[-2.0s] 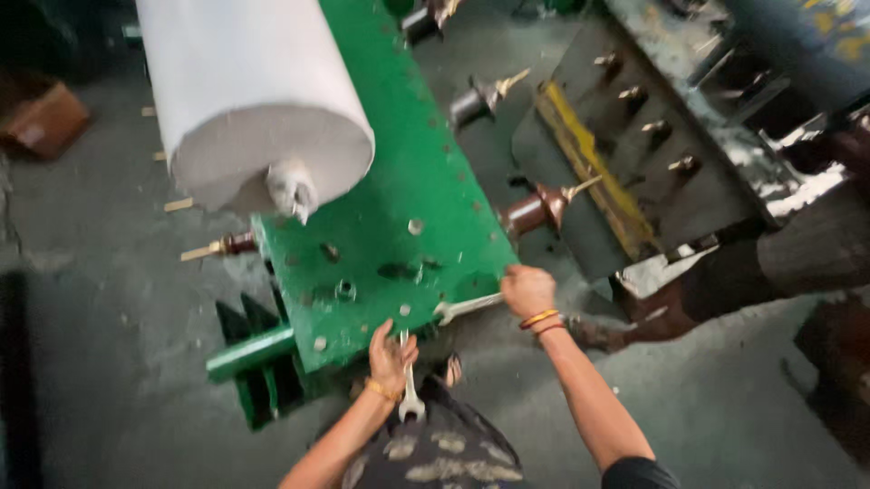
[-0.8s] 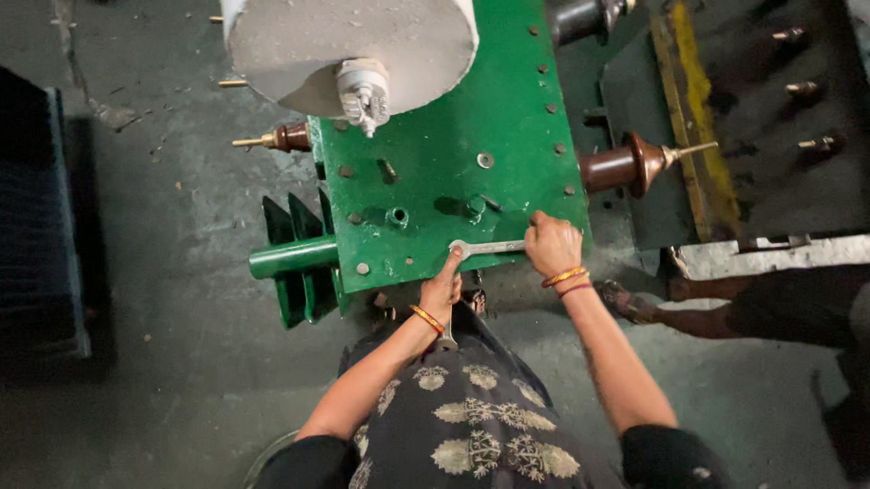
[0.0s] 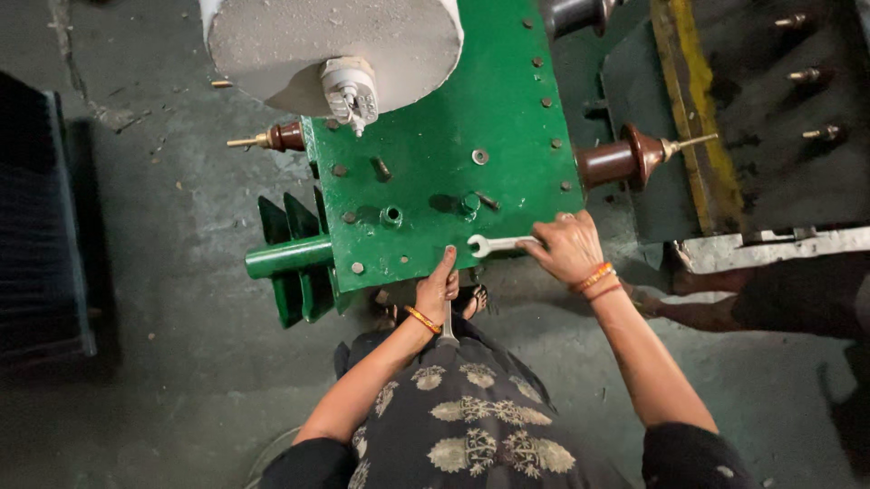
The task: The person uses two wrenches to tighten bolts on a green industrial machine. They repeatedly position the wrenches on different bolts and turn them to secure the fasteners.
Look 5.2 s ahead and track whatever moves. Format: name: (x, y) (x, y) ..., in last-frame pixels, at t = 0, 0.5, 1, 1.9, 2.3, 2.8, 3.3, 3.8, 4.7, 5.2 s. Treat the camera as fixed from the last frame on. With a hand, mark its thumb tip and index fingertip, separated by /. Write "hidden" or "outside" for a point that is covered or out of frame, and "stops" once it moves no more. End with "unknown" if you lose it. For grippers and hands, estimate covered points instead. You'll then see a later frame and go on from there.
silver open-end wrench: (523, 243) (481, 290) (518, 255) (461, 302) (522, 249) (511, 233) (506, 286) (516, 248) (523, 257) (507, 244)
silver open-end wrench: (447, 307) (447, 311) (452, 311) (451, 334) (459, 311) (456, 309) (458, 317) (458, 313) (454, 311) (451, 310)
silver hex bolt: (451, 250) (452, 254) (457, 254) (467, 257) (464, 255) (464, 252) (466, 262) (467, 255) (459, 247) (460, 244)
left hand: (449, 252)/(452, 270) (442, 257)/(452, 273) (447, 254)/(452, 284) (453, 258)/(471, 282) (452, 254)/(460, 285) (450, 251)/(459, 282) (458, 261)/(464, 286) (456, 254)/(463, 283) (458, 247)/(457, 268) (461, 246)/(466, 266)
right hand: (516, 246)/(537, 242) (475, 293)/(490, 299) (509, 253)/(529, 262) (457, 300)/(453, 308) (507, 250)/(528, 253) (482, 237)/(505, 236) (497, 276)/(510, 283) (486, 250)/(506, 248) (519, 259)/(545, 266) (500, 240)/(522, 246)

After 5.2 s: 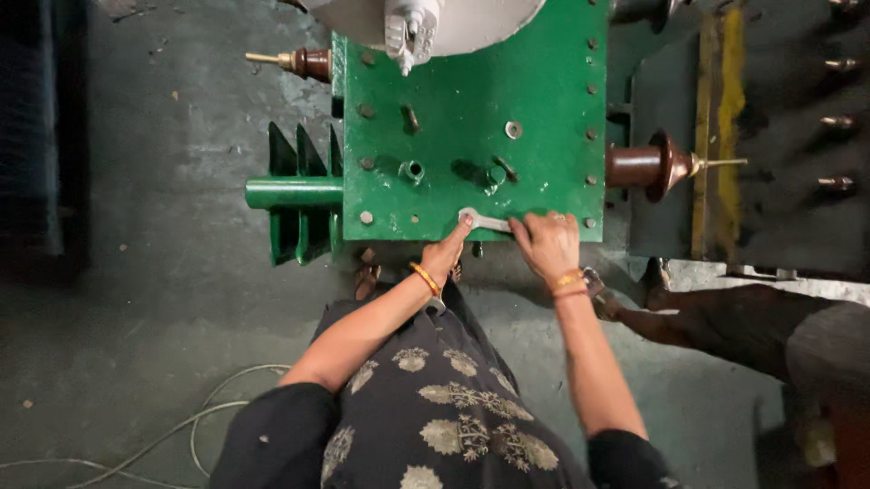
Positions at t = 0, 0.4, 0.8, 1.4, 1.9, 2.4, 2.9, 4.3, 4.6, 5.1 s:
silver open-end wrench: (515, 227) (489, 262) (522, 233) (516, 216) (518, 250) (517, 221) (494, 257) (498, 257) (528, 243) (516, 209)
right hand: (509, 221)/(529, 232) (484, 260)/(501, 278) (513, 234)/(541, 242) (509, 214)/(533, 228) (512, 247)/(532, 262) (511, 220)/(539, 223) (496, 257)/(512, 273) (490, 265)/(514, 280) (522, 245)/(545, 252) (515, 210)/(542, 201)

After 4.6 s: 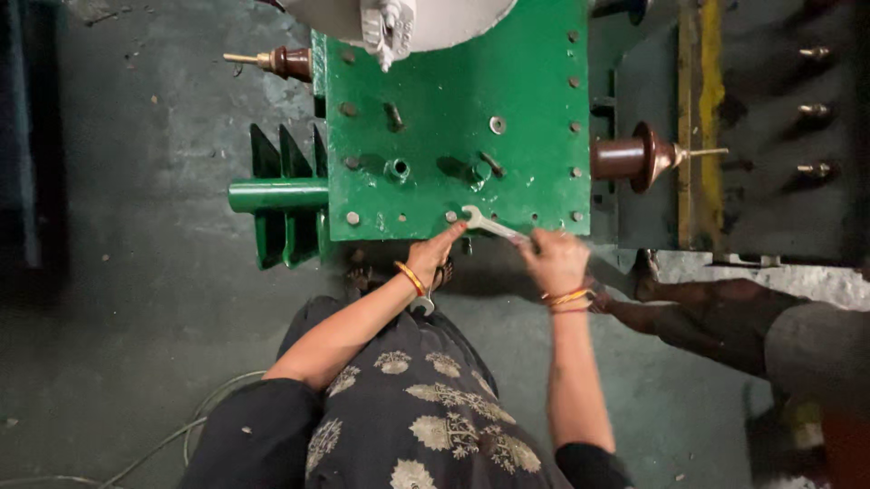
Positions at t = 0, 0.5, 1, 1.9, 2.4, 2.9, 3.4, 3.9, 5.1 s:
silver open-end wrench: (515, 238) (502, 204) (481, 199) (494, 194) (472, 250) (496, 209) (503, 207) (477, 255) (482, 249)
silver open-end wrench: (431, 283) (431, 290) (427, 275) (422, 263) (427, 268) (427, 284) (429, 278) (432, 272) (432, 271)
silver hex bolt: (451, 216) (451, 216) (451, 216) (445, 199) (450, 204) (448, 218) (454, 205) stops
left hand: (458, 224)/(455, 233) (460, 233)/(465, 230) (459, 215)/(456, 223) (447, 193)/(436, 216) (446, 200)/(444, 225) (455, 227)/(457, 227) (459, 204)/(455, 212) (461, 209)/(454, 234) (460, 203)/(450, 230)
right hand: (509, 240)/(532, 246) (501, 205)/(528, 196) (485, 197)/(509, 190) (484, 184)/(507, 191) (468, 256)/(484, 273) (497, 210)/(523, 208) (498, 190)/(519, 206) (479, 260)/(493, 277) (483, 254)/(500, 274)

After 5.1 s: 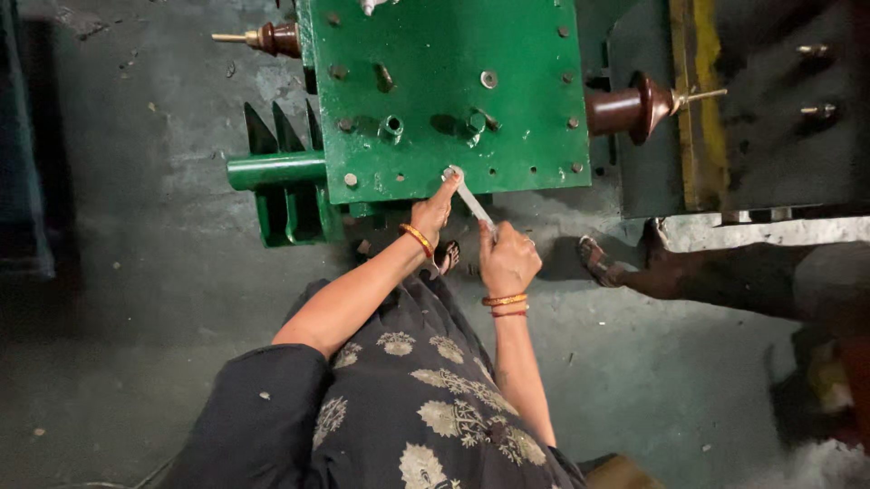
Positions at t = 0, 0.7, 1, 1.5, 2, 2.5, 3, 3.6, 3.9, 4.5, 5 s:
silver open-end wrench: (483, 217) (497, 181) (496, 175) (487, 223) (490, 179) (489, 176) (502, 204) (482, 188) (481, 181) (494, 191) (480, 176)
silver open-end wrench: (435, 246) hidden hidden hidden hidden (422, 249) (424, 255) (415, 257) (412, 240) (419, 261) hidden
silver hex bolt: (451, 174) (450, 194) (448, 179) (451, 187) (443, 199) (438, 175) (438, 190) (425, 194) (426, 175) (431, 206) (439, 205)
left hand: (457, 174)/(449, 204) (457, 196)/(454, 214) (455, 180)/(443, 190) (453, 190)/(447, 211) (448, 202)/(450, 214) (445, 177)/(437, 199) (448, 199)/(448, 209) (429, 199)/(423, 212) (426, 179)/(423, 193) (442, 212)/(435, 220) (449, 215)/(447, 214)
right hand: (484, 222)/(502, 241) (495, 179)/(522, 178) (497, 160)/(517, 174) (488, 225)/(509, 240) (490, 184)/(517, 177) (487, 167)/(510, 185) (501, 205)/(522, 220) (483, 174)/(502, 188) (480, 169)/(501, 190) (494, 190)/(523, 191) (482, 177)/(507, 165)

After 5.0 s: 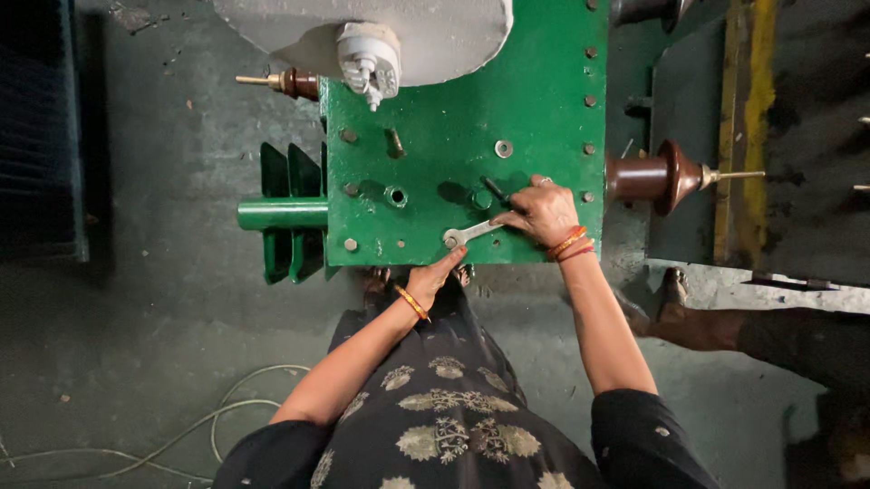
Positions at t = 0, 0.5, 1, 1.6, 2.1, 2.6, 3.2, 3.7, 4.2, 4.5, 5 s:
silver open-end wrench: (495, 223) (500, 213) (498, 260) (499, 223) (487, 216) (485, 251) (495, 292) (435, 309) (439, 311) (441, 313) (432, 319)
silver open-end wrench: hidden hidden hidden hidden hidden (421, 282) (435, 304) hidden hidden hidden (445, 364)
silver hex bolt: (451, 240) (455, 214) (465, 217) (454, 242) (435, 220) (445, 204) (457, 245) (445, 261) (470, 274) (473, 280) (483, 293)
left hand: (461, 251)/(460, 248) (462, 221)/(458, 234) (467, 223)/(458, 247) (461, 249)/(456, 242) (442, 226)/(440, 238) (448, 210)/(438, 232) (439, 242)/(449, 275) (413, 266)/(437, 278) (425, 277)/(471, 302) (428, 295)/(471, 317) (428, 322)/(466, 339)
right hand: (496, 224)/(523, 214) (494, 200)/(525, 210) (501, 260)/(522, 279) (497, 229)/(528, 219) (485, 199)/(511, 213) (483, 252)/(503, 271) (508, 314)/(507, 316) (424, 327)/(418, 331) (434, 324)/(414, 350) (433, 323)/(408, 351) (419, 319)/(389, 345)

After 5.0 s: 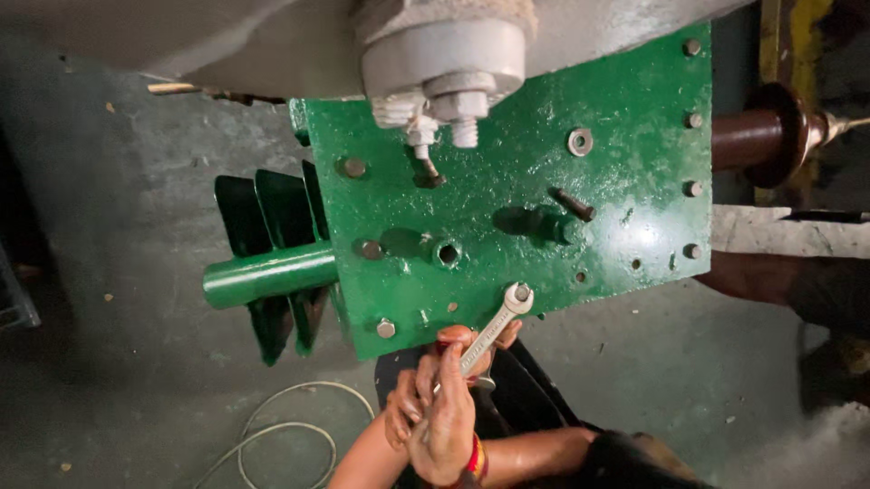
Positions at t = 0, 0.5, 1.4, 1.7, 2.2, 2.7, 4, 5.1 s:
silver open-end wrench: (477, 349) (525, 361) (491, 374) (466, 362) (470, 358) (484, 318) (489, 268) (476, 274)
silver open-end wrench: (483, 372) (465, 346) (453, 378) hidden hidden hidden (338, 321) (344, 318)
silver hex bolt: (521, 292) (484, 279) (462, 317) (454, 305) (470, 302) (497, 249) (507, 235) hidden
left hand: (454, 327)/(500, 339) (445, 290)/(476, 300) (407, 335)/(446, 317) (394, 332)/(432, 303) (396, 328)/(453, 297) (458, 245)/(486, 246) (352, 284)/(364, 251) (378, 292)/(400, 269)
right hand: (460, 352)/(430, 393) (536, 379)/(530, 405) (496, 385)/(505, 423) (480, 381)/(473, 424) (477, 377)/(463, 418) (489, 327)/(471, 362) (503, 292)/(489, 294) (480, 289)/(500, 275)

